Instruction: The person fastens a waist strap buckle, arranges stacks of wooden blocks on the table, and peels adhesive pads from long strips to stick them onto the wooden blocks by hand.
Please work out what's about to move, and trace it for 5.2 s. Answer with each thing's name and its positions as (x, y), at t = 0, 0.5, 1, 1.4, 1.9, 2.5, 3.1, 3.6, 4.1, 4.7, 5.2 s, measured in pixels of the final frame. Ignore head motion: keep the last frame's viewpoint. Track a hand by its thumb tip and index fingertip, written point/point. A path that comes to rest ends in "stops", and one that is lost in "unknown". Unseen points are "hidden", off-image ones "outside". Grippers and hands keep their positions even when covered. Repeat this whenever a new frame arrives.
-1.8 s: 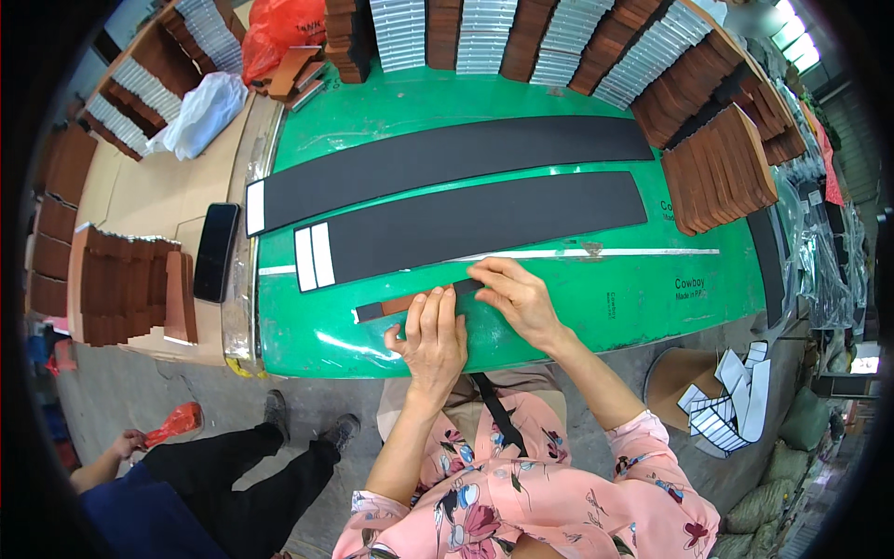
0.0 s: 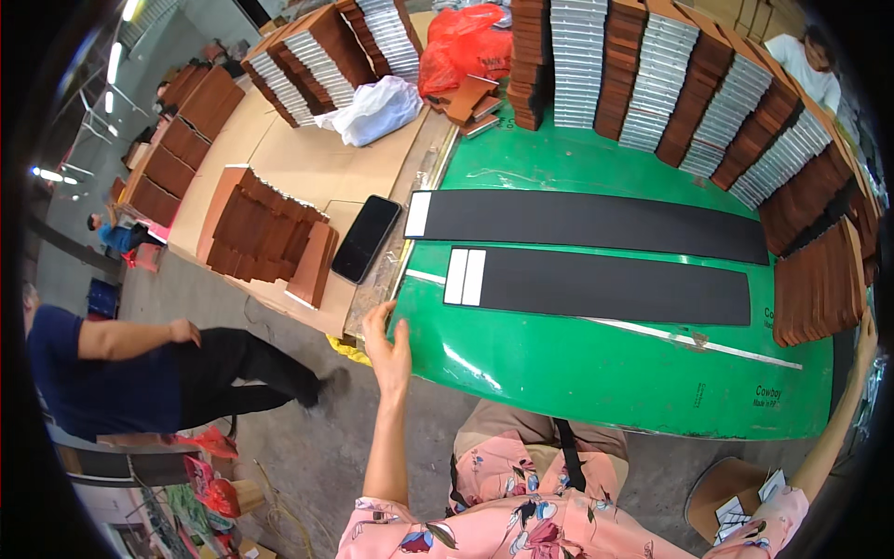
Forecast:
brown wooden block with metal end: (311, 264) (326, 256) (365, 261) (555, 352) (567, 363) stops
small black adhesive pad: hidden hidden hidden hidden hidden hidden (436, 238) (452, 227) (478, 271) (550, 431) (574, 409)
left hand: (401, 322)/(391, 302) (340, 278)/(323, 257) (374, 299)/(357, 268) (555, 376)/(572, 369) (434, 274)/(417, 255) (416, 228)/(418, 225) (426, 234)/(423, 228) (427, 240)/(419, 230) (451, 290)/(462, 282) (529, 439)/(532, 430) (536, 449)/(550, 430)
right hand: (872, 326)/(872, 320) (811, 368)/(814, 350) (671, 385)/(665, 375) (584, 379)/(584, 347) (564, 299)/(558, 274) (479, 227)/(475, 214) (439, 237)/(448, 229) (459, 219)/(465, 225) (489, 278)/(488, 268) (572, 444)/(567, 419) (577, 449)/(570, 434)

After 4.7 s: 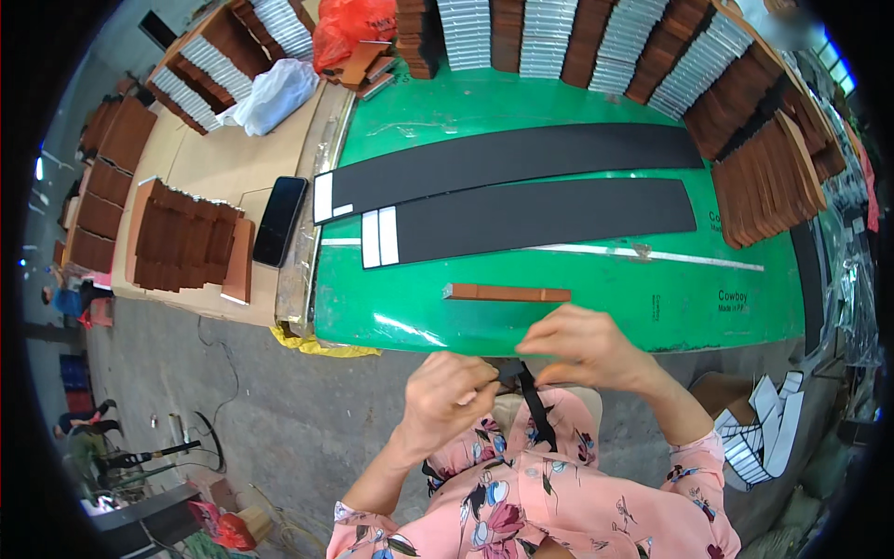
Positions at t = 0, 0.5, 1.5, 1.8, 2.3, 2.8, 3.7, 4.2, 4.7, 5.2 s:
small black adhesive pad: (508, 370) (528, 340) (556, 295) stops
left hand: (488, 385)/(489, 374) (499, 395)/(509, 368) (476, 303)/(457, 275) (477, 302)/(457, 274) unknown
right hand: (537, 378)/(523, 352) (542, 384)/(531, 369) (568, 303)/(563, 286) (568, 305)/(562, 287) (568, 305)/(562, 287) (565, 305)/(560, 286) (568, 304)/(557, 291) (457, 259)/(439, 246) (437, 260)/(408, 254) (437, 259)/(420, 238)

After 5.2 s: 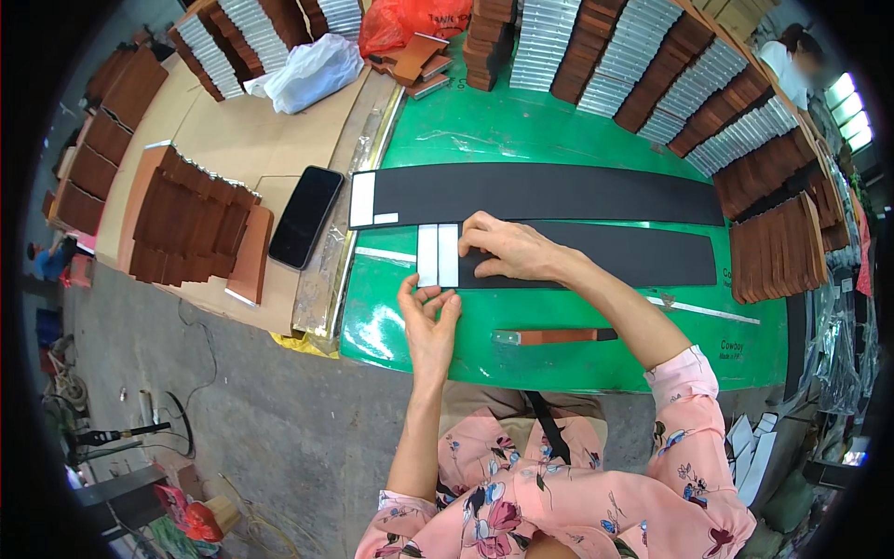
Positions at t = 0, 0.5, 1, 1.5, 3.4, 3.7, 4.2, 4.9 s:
small black adhesive pad: hidden hidden hidden (483, 288) (540, 392) (536, 407) (541, 387) (520, 334)
left hand: (452, 299)/(417, 277) (430, 291)/(399, 275) (457, 275)/(452, 274) (462, 275)/(461, 273) (530, 401)/(526, 384) (523, 414)/(522, 399) (509, 403)/(504, 363) (522, 341)/(517, 321)
right hand: (483, 284)/(468, 261) (506, 291)/(479, 224) (503, 284)/(495, 239) (497, 296)/(497, 278) (571, 399)/(568, 391) (553, 412)/(551, 393) (551, 391)/(550, 377) (539, 345)/(534, 326)

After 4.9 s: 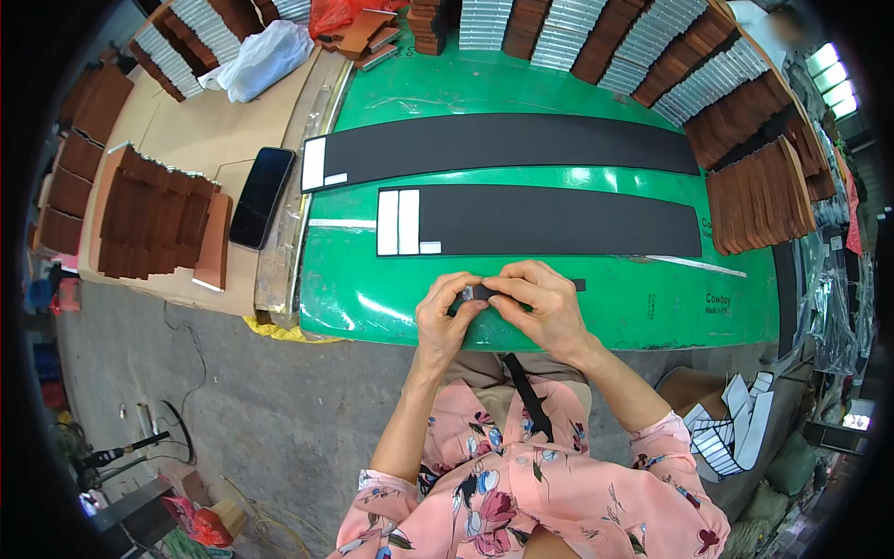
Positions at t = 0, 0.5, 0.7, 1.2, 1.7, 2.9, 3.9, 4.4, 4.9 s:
brown wooden block with metal end: (520, 289) (519, 290) (518, 290) hidden hidden (535, 288) (724, 254) (830, 203) (800, 178)

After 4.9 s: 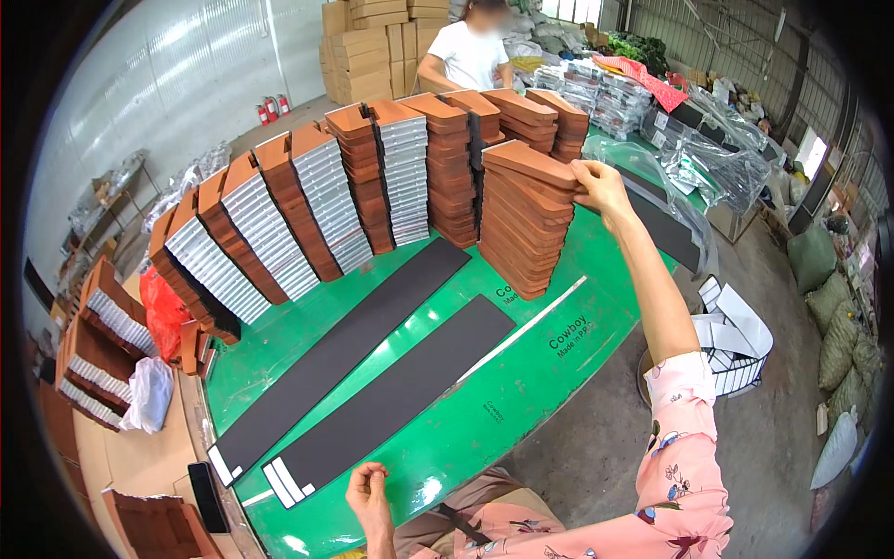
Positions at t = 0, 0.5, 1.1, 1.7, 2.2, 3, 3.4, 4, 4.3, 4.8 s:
brown wooden block with metal end: (202, 535) (202, 535) (202, 535) (202, 535) (202, 538) (367, 492) (368, 496) (367, 501) (369, 494) (361, 500)
small black adhesive pad: hidden hidden hidden hidden hidden hidden hidden (313, 479) (320, 471) (366, 505)
left hand: (378, 472)/(380, 469) (379, 476)/(381, 475) (350, 504)/(348, 497) (235, 517)/(227, 510) (226, 552)/(203, 550) (362, 519)/(353, 511) (365, 515)/(345, 507) (374, 515)/(350, 507) (370, 515)/(347, 508) (368, 515)/(343, 503)
right hand: (573, 161)/(576, 164) (550, 196)/(576, 169) (571, 204)/(578, 179) (415, 456)/(419, 458) (412, 454)/(420, 456) (410, 465)/(398, 452) (338, 468)/(326, 462) (319, 472)/(315, 470) (312, 464)/(312, 463) (365, 497)/(358, 500)

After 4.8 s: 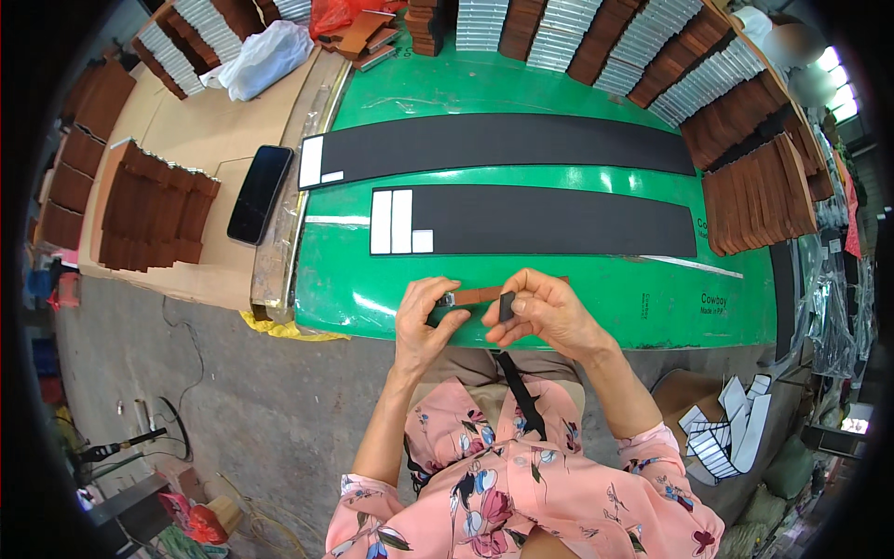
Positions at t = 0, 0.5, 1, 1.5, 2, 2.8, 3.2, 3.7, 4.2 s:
brown wooden block with metal end: (492, 295) (494, 292) (493, 290) (495, 290) (496, 289) (498, 288) (501, 292) (518, 289) (499, 285)
small black adhesive pad: (507, 306) (479, 291) (464, 297) (463, 297) (462, 297) (468, 296) stops
left hand: (467, 314)/(455, 285) (464, 309)/(453, 286) (465, 307)/(454, 287) (466, 307)/(454, 286) (464, 308)/(454, 288) (464, 307)/(453, 287) (462, 306)/(452, 286) (463, 304)/(456, 284) (484, 304)/(469, 279)
right hand: (515, 296)/(501, 295) (486, 297)/(482, 281) (477, 304)/(475, 284) stops

